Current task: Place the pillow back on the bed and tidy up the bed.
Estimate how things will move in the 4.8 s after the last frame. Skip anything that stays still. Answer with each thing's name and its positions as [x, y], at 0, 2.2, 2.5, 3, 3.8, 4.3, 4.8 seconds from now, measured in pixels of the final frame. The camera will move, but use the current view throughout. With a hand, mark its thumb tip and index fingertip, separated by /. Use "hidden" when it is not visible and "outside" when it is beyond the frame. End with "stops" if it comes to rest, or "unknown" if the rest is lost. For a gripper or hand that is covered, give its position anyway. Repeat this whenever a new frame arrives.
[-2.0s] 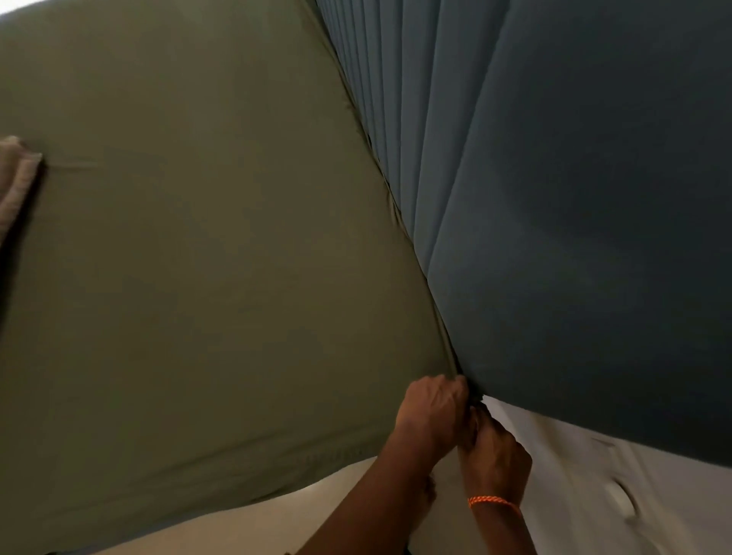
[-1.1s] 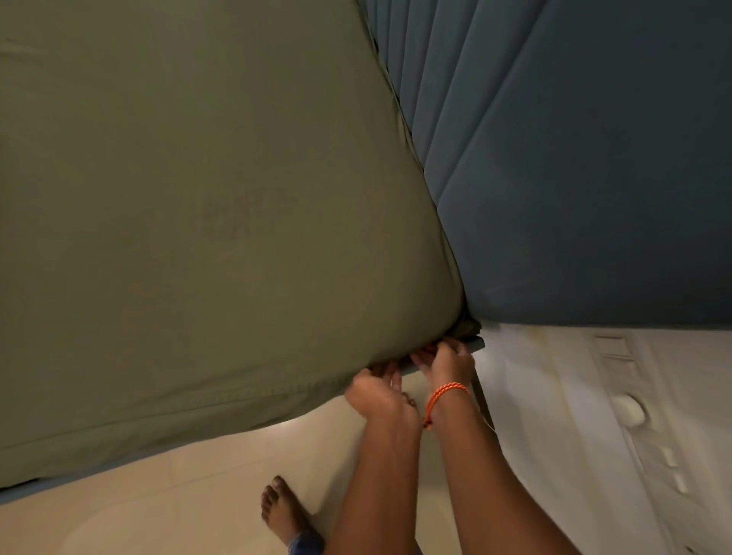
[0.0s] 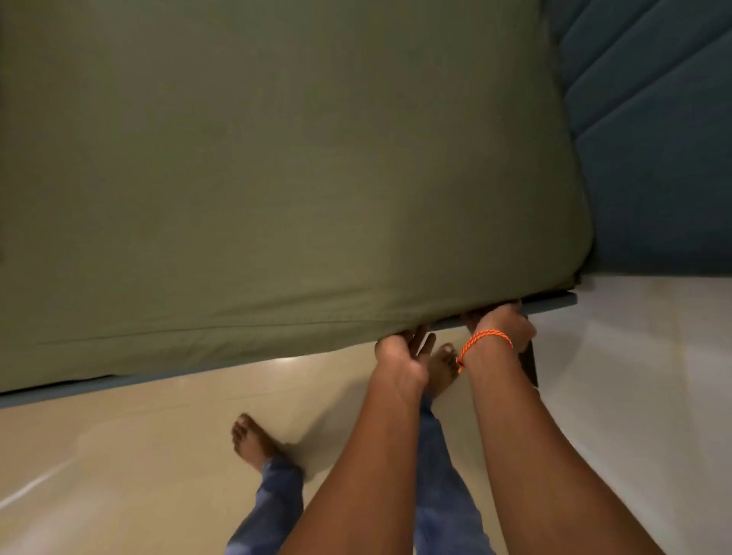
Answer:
olive green bedsheet: [274, 172] [97, 203] hidden hidden hidden hidden hidden
left hand: [402, 325]/[411, 312] [128, 376]/[133, 373] outside outside outside outside outside
right hand: [510, 303]/[488, 305] [179, 365]/[172, 371] outside outside outside outside outside

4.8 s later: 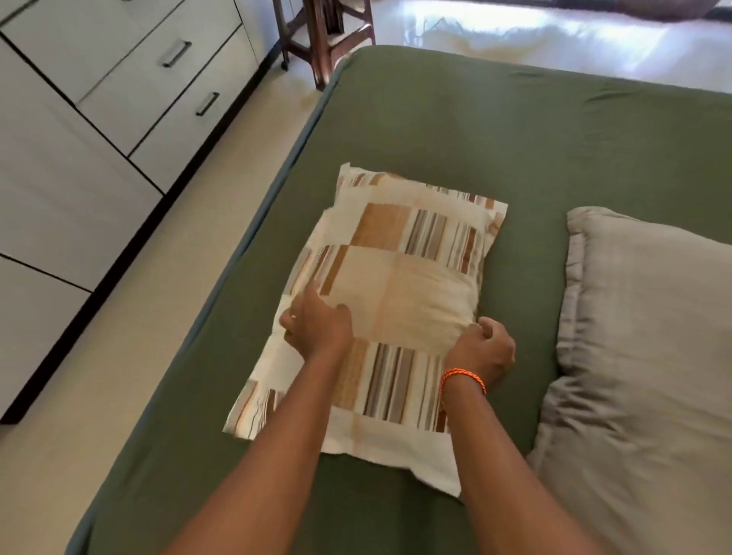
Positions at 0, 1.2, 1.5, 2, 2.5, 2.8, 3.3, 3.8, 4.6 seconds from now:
patterned cream and brown pillow: [383, 309] [466, 271] stops
plain taupe pillow: [652, 378] [642, 358] [461, 291] [403, 306] [475, 459] stops
olive green bedsheet: [526, 252] [526, 252] [526, 252] [526, 252] [526, 252] outside outside outside outside
left hand: [337, 307]/[317, 279] [624, 320]/[585, 307] [413, 259]/[385, 245] [395, 337]/[383, 305] [637, 380]/[636, 365] [696, 475]/[704, 440] outside outside outside
right hand: [476, 329]/[477, 318] [709, 375]/outside [546, 299]/[571, 310] [478, 326]/[503, 325] [635, 382]/[648, 370] [716, 474]/outside outside outside outside

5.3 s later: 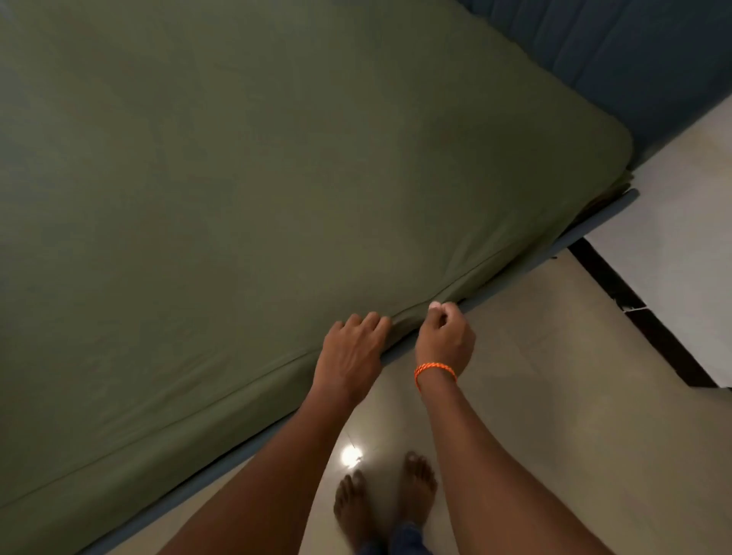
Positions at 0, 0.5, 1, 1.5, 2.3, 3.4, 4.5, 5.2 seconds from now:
olive green bedsheet: [252, 183] [334, 124] [379, 88] [229, 204] [229, 204] outside [189, 194] [189, 194]
left hand: [374, 347]/[380, 333] [482, 251]/[467, 236] [541, 247]/[550, 231] [467, 203]/[469, 218] [12, 358]/[30, 358] outside outside outside
right hand: [434, 307]/[429, 324] [529, 225]/[526, 242] [578, 213]/[572, 232] [477, 194]/[490, 221] [51, 294]/[99, 317] [84, 517]/[82, 520] outside outside

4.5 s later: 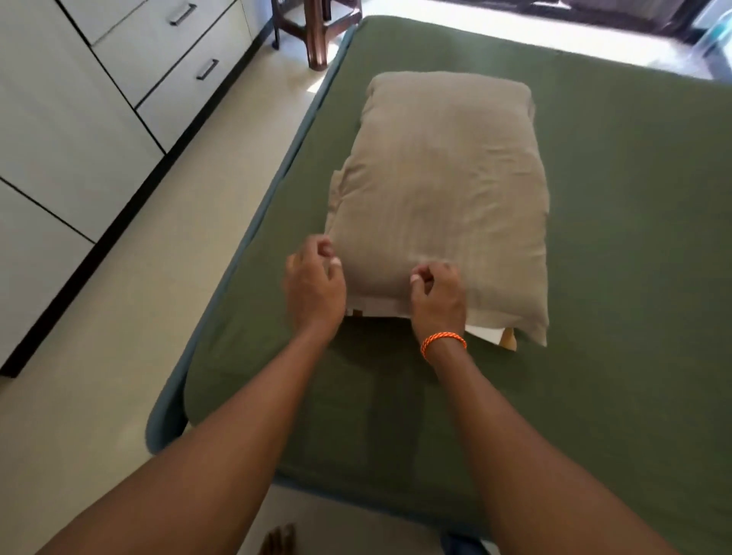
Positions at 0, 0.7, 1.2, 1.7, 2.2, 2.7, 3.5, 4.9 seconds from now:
plain taupe pillow: [440, 195] [462, 189] [585, 237] outside outside outside outside outside
left hand: [332, 258]/[333, 246] [415, 150]/[391, 170] [543, 184]/[536, 209] outside outside outside outside [451, 214]/[456, 202]
right hand: [418, 276]/[413, 277] [528, 190]/[531, 201] [660, 228]/[664, 240] outside outside outside outside [497, 230]/[499, 217]

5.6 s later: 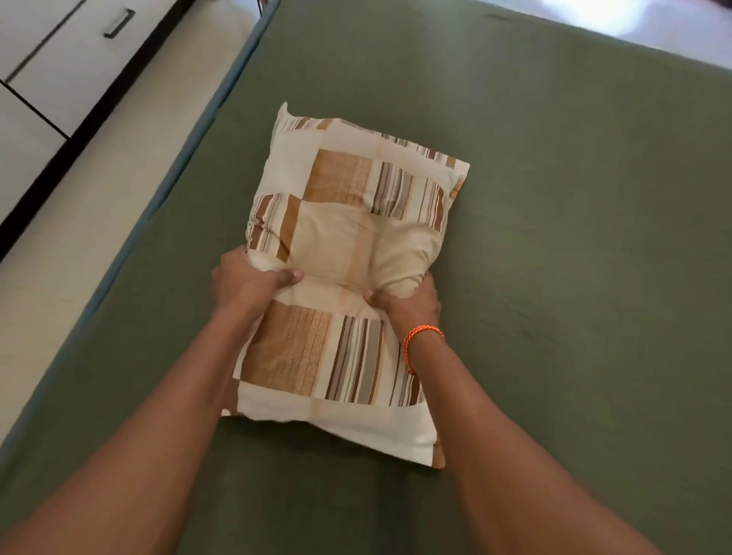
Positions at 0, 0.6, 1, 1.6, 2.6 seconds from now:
patterned cream and brown pillow: [341, 275] outside hidden hidden outside
left hand: [305, 276]/[276, 264] outside/[666, 430] unknown
right hand: [367, 293]/[413, 267] outside unknown

